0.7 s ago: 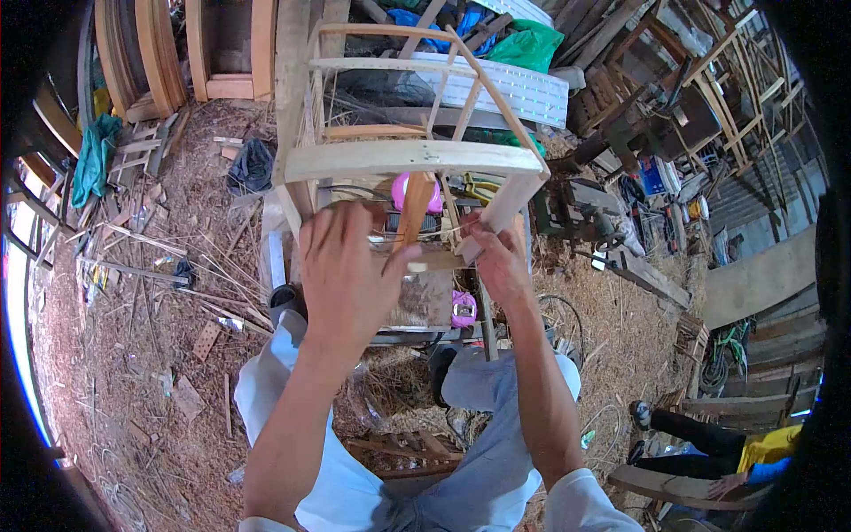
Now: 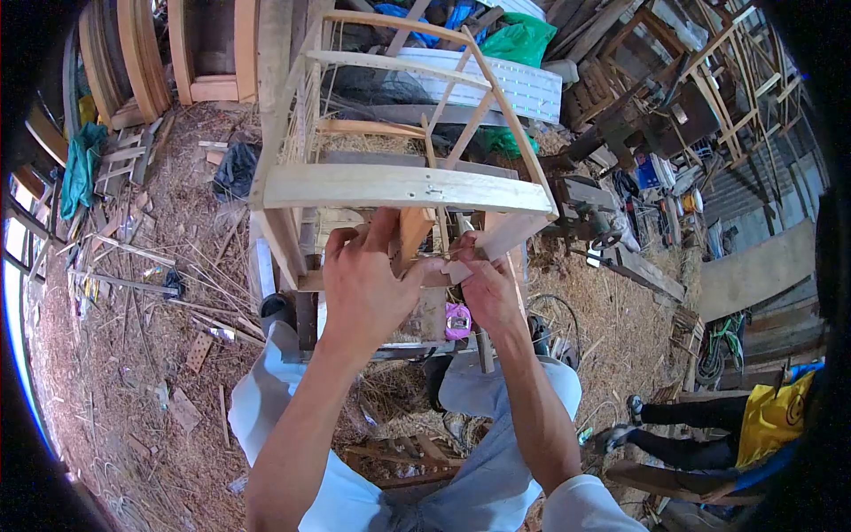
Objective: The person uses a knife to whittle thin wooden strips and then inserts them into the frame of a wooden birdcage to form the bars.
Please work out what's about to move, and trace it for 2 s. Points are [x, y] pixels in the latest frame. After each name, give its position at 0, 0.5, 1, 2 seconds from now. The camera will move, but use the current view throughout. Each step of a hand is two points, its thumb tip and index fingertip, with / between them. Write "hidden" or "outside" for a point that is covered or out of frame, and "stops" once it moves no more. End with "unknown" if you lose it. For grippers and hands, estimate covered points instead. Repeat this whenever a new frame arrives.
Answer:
left hand: [433, 259]/[396, 205] [442, 265]/[402, 221] [441, 265]/[404, 221] [431, 261]/[402, 231]

